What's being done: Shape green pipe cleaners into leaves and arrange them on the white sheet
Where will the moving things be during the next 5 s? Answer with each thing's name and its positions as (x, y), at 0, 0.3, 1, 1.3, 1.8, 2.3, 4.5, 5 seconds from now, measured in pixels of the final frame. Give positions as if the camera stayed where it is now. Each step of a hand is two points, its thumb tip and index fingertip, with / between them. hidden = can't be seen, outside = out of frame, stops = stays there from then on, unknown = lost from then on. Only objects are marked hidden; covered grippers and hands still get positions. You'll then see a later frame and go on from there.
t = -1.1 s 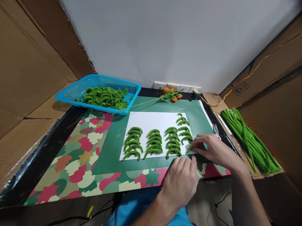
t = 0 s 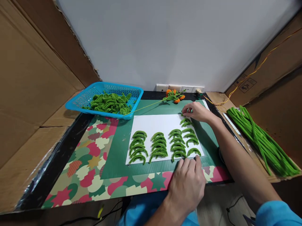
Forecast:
small green pipe cleaner piece: (181, 114) (184, 115) (184, 115) (184, 115) (184, 115) (184, 115) (184, 115) (183, 120)
curved green pipe cleaner leaf: (185, 120) (185, 121) (188, 127) (190, 129) (189, 130) (189, 131) stops
curved green pipe cleaner leaf: (187, 124) (187, 124) (190, 130) (191, 132) (190, 133) (190, 134) stops
left hand: (200, 172)/(200, 156) (200, 171)/(200, 156) (201, 171)/(201, 156) (200, 171)/(201, 156) (198, 168)/(197, 153) (199, 166)/(198, 150) (195, 167)/(200, 172) (202, 175)/(205, 176)
right hand: (185, 114)/(184, 115) (186, 118)/(184, 119) (184, 134)/(182, 128) (186, 136)/(183, 130) (188, 134)/(186, 130) (189, 136)/(186, 131) (191, 117)/(187, 115) (186, 120)/(182, 121)

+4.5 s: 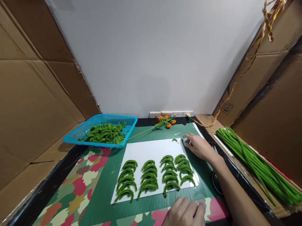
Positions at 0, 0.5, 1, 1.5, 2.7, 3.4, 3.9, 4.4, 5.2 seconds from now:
long green pipe cleaner: hidden hidden hidden hidden hidden (180, 208) (161, 208) outside outside
small green pipe cleaner piece: (175, 140) (175, 146) (177, 151) (177, 152) (179, 155) stops
left hand: (195, 204)/(201, 211) (204, 216)/(207, 217) (211, 223)/(210, 216) (214, 225)/(211, 216) (196, 208)/(204, 208) (176, 201)/(184, 193) (147, 180)/(153, 181) (144, 182)/(153, 191) (175, 203)/outside
right hand: (186, 142)/(183, 139) (182, 144)/(178, 146) (184, 151)/(181, 153) (182, 150)/(186, 154) (245, 154)/(247, 160) outside outside outside (189, 209)/(187, 201)

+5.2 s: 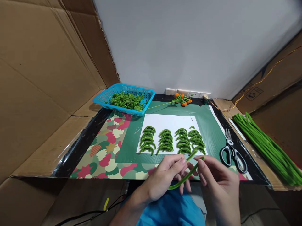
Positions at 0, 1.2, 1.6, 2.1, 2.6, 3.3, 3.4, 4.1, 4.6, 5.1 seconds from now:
long green pipe cleaner: (182, 180) (193, 165) (193, 164) (186, 170) (191, 167) (195, 163) (196, 162) (204, 161) (206, 161) (207, 160)
left hand: (188, 157)/(184, 175) (193, 166)/(189, 185) (195, 165)/(187, 185) (192, 162)/(187, 182) (191, 161)/(187, 181) (189, 158)/(183, 178) (190, 158)/(183, 178) (190, 158)/(181, 178) (182, 155)/(180, 165) (184, 154)/(178, 169)
right hand: (198, 164)/(195, 159) (196, 160)/(191, 158) (195, 158)/(191, 157) (194, 157)/(187, 156) (197, 158)/(191, 157) (206, 154)/(201, 153) (208, 154)/(203, 152) (224, 150)/(218, 151) (228, 152)/(221, 152) (230, 152)/(223, 153)

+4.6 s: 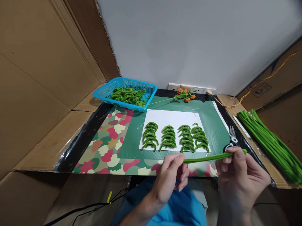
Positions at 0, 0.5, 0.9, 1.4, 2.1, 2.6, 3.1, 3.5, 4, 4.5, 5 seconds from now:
long green pipe cleaner: (210, 158) (212, 157) (217, 158) (219, 158) (209, 152) (205, 154) (205, 156) (203, 157) (206, 163) (209, 168) (207, 166)
left hand: (185, 152)/(182, 162) (188, 151)/(181, 166) (192, 153)/(183, 168) (197, 157)/(186, 172) (186, 149)/(184, 168) (185, 148)/(191, 154) (194, 154)/(196, 156) (195, 154)/(197, 156) (195, 155)/(193, 160) (201, 163)/(196, 164) (195, 157)/(191, 164)
right hand: (235, 150)/(227, 150) (237, 149)/(228, 150) (245, 150)/(235, 151) (244, 147)/(236, 148) (229, 143)/(223, 143) (224, 152)/(217, 150) (221, 156)/(216, 152) (201, 158)/(206, 152) (205, 165)/(204, 159) (204, 165)/(208, 169) (207, 166)/(208, 166)

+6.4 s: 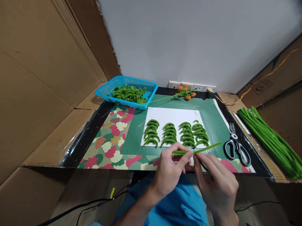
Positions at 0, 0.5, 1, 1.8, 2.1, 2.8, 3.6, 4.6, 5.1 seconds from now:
long green pipe cleaner: (195, 153) (197, 157) (197, 156) (195, 159) (193, 158) (195, 161) (211, 176) (205, 176) (207, 181)
left hand: (195, 154)/(191, 156) (199, 162)/(194, 161) (198, 159)/(194, 159) (200, 161)/(196, 163) (197, 155)/(191, 160) (202, 164)/(195, 163) (205, 187)/(208, 191) (211, 187)/(204, 188) (203, 183)/(199, 195)
right hand: (196, 161)/(194, 157) (200, 165)/(196, 160) (201, 161)/(199, 160) (197, 163)/(195, 160) (200, 162)/(200, 157) (209, 167)/(199, 162) (210, 180)/(209, 186) (220, 215)/(208, 190) (207, 183)/(204, 182)

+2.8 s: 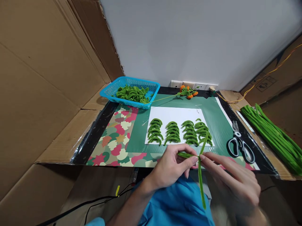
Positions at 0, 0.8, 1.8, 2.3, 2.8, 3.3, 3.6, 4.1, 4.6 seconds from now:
long green pipe cleaner: (199, 158) (214, 171) (208, 172) (210, 176) (213, 175) (209, 172) (209, 173) (213, 166) (216, 158)
left hand: (205, 160)/(198, 160) (208, 182)/(211, 186) (215, 181)/(207, 182) (206, 178)/(203, 189) (212, 178)/(209, 187) (211, 174)/(209, 180) (210, 178)/(205, 184) (215, 170)/(208, 163) (209, 168)/(202, 164)
right hand: (212, 163)/(202, 158) (213, 175)/(213, 182) (224, 209)/(211, 185) (210, 179)/(208, 178) (213, 182)/(212, 181) (215, 178)/(212, 173) (208, 179)/(209, 178) (213, 168)/(212, 164) (218, 158)/(220, 156)

